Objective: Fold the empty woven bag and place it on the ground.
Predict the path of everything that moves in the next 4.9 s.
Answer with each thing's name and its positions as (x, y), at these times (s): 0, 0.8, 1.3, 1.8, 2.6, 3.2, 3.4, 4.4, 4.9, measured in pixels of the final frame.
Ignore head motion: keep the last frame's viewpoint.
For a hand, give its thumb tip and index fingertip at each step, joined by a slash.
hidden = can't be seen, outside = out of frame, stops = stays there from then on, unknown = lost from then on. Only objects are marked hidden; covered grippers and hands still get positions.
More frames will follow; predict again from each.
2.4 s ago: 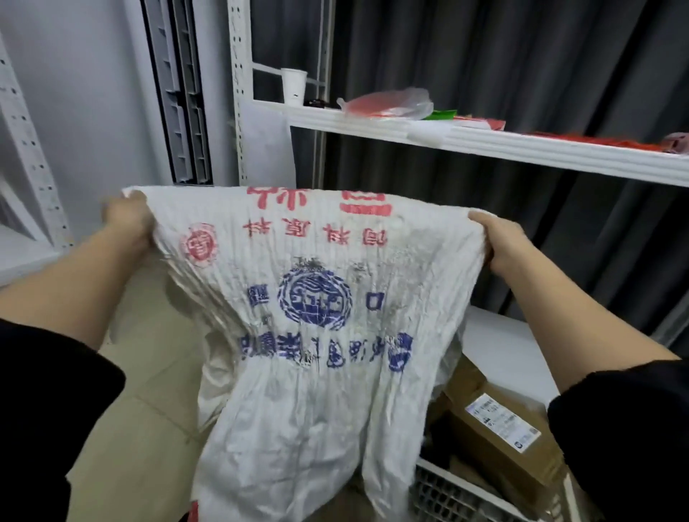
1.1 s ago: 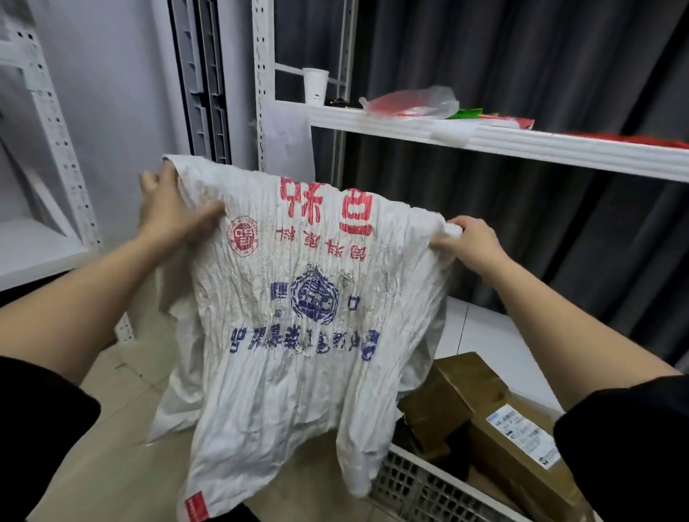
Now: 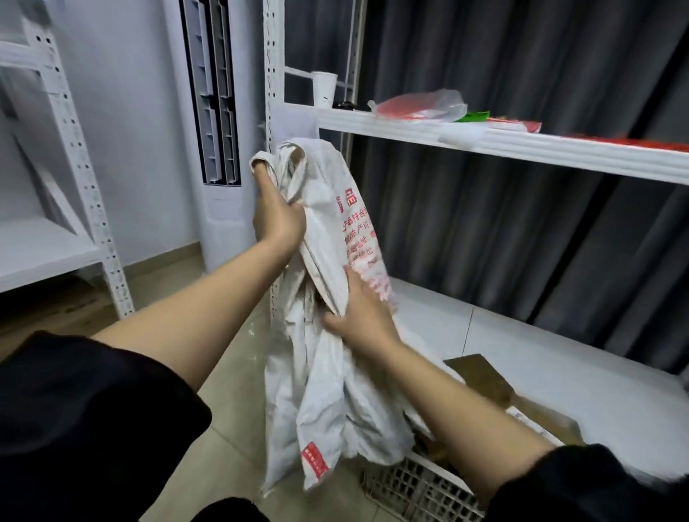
white woven bag with red print: (328, 312) (308, 281) (320, 277) (344, 242) (321, 303) (331, 313) (330, 306) (359, 297) (402, 316)
left hand: (288, 204)/(264, 162) (211, 157)/(225, 165) (223, 151)/(226, 146) (241, 150)/(200, 152) (243, 205)/(200, 201) (252, 210)/(208, 197) (252, 209)/(206, 196) (354, 164)/(329, 145) (362, 253)/(400, 233)
right hand: (320, 314)/(342, 265) (399, 346)/(408, 332) (268, 333)/(293, 296) (361, 296)/(359, 284) (372, 332)/(384, 320) (425, 267)/(413, 277) (421, 278)/(408, 277) (390, 258)/(386, 251) (456, 259)/(451, 254)

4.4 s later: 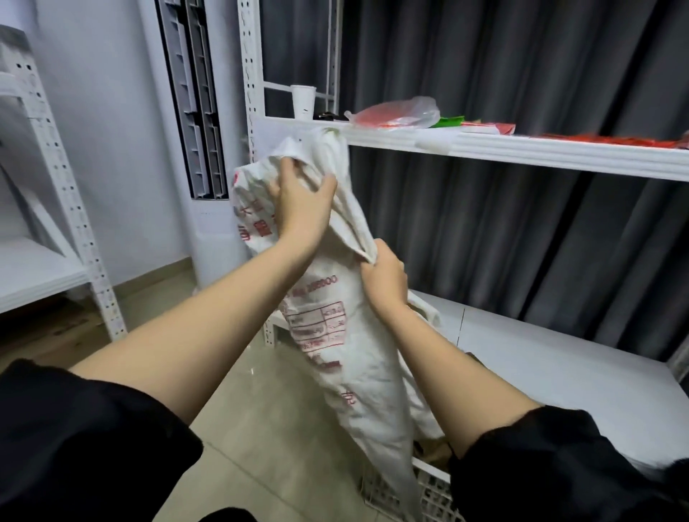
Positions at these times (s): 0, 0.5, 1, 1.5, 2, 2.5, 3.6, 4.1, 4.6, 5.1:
white woven bag with red print: (339, 301) (386, 318) (383, 330) (380, 343) (401, 283) (410, 322) (376, 324) (389, 314) (314, 326) (273, 371)
left hand: (324, 174)/(300, 156) (338, 258)/(372, 237) (328, 193)/(319, 202) (261, 194)/(280, 206) (329, 255)/(320, 252) (316, 249)/(308, 250) (297, 270)/(287, 261) (302, 270)/(313, 281) (263, 303)/(258, 287) (235, 381)/(223, 379)
right hand: (368, 262)/(364, 255) (432, 259)/(427, 255) (418, 269)/(409, 270) (441, 259)/(436, 266) (495, 196)/(467, 208) (481, 249)/(495, 246) (430, 285)/(445, 282) (469, 252)/(478, 264) (382, 308)/(375, 303) (317, 356)/(328, 345)

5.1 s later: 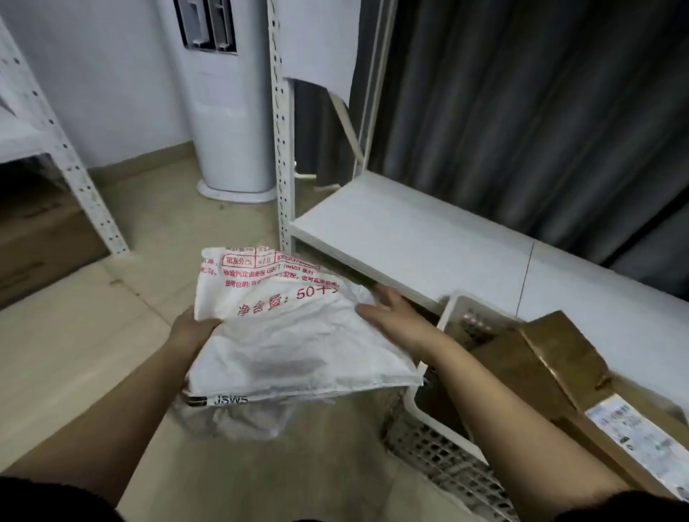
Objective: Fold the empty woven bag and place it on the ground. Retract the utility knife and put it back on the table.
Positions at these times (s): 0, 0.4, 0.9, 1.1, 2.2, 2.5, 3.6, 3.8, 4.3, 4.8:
white woven bag with red print: (291, 334) (319, 323) (306, 340) (307, 345) (295, 336) (296, 336) (660, 516) stops
left hand: (235, 321)/(219, 312) (281, 335)/(284, 340) (308, 386)/(293, 354) (321, 414)/(303, 376) (316, 396)/(306, 378) (310, 401)/(303, 380) outside/(669, 452) outside outside outside
right hand: (357, 303)/(372, 284) (350, 325)/(359, 304) (322, 395)/(325, 366) (336, 388)/(337, 360) (335, 406)/(335, 375) (334, 403)/(338, 379) outside outside outside outside

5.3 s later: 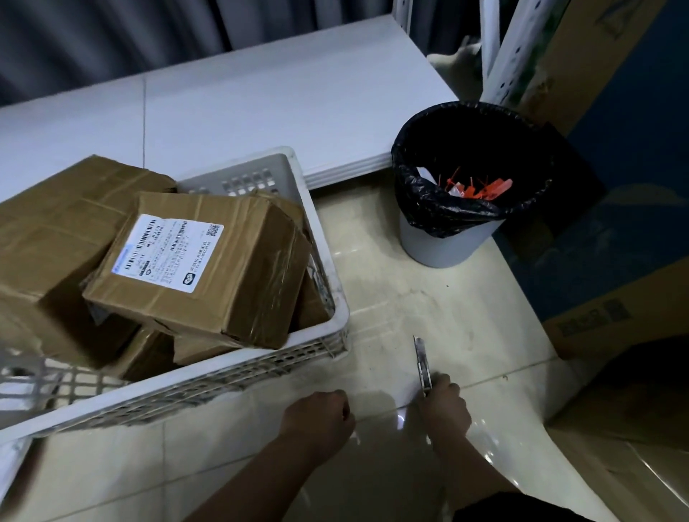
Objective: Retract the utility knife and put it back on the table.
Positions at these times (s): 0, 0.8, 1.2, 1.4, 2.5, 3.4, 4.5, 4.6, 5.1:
metal utility knife: (424, 375) (391, 334) hidden hidden hidden hidden hidden hidden (298, 120)
left hand: (352, 404)/(347, 403) (374, 414)/(361, 408) (145, 336)/(140, 387) (4, 363)/outside outside outside outside (2, 156)/(34, 162) (294, 138)/(289, 92)
right hand: (421, 389)/(433, 381) (381, 322)/(397, 312) outside/(9, 223) unknown

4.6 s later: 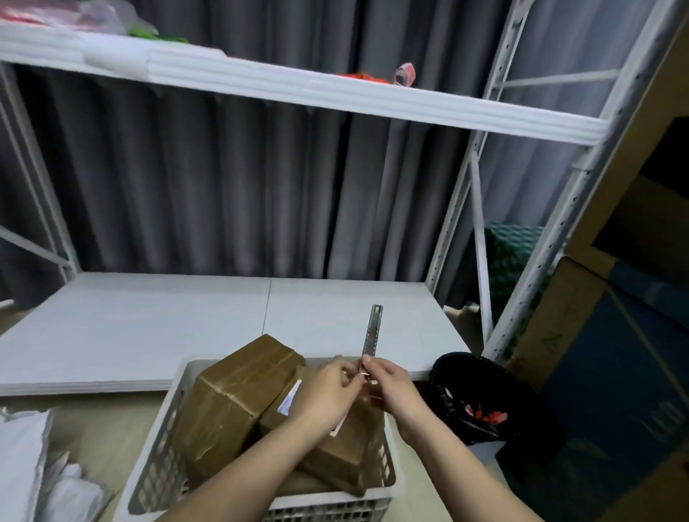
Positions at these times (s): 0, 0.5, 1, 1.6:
metal utility knife: (370, 342) (399, 355) (384, 353) (378, 341)
left hand: (360, 370)/(359, 371) (394, 361)/(392, 337) (387, 359)/(382, 335) (379, 365)/(374, 341)
right hand: (362, 358)/(350, 370) (397, 365)/(392, 366) (385, 370)/(385, 373) (389, 377)/(383, 374)

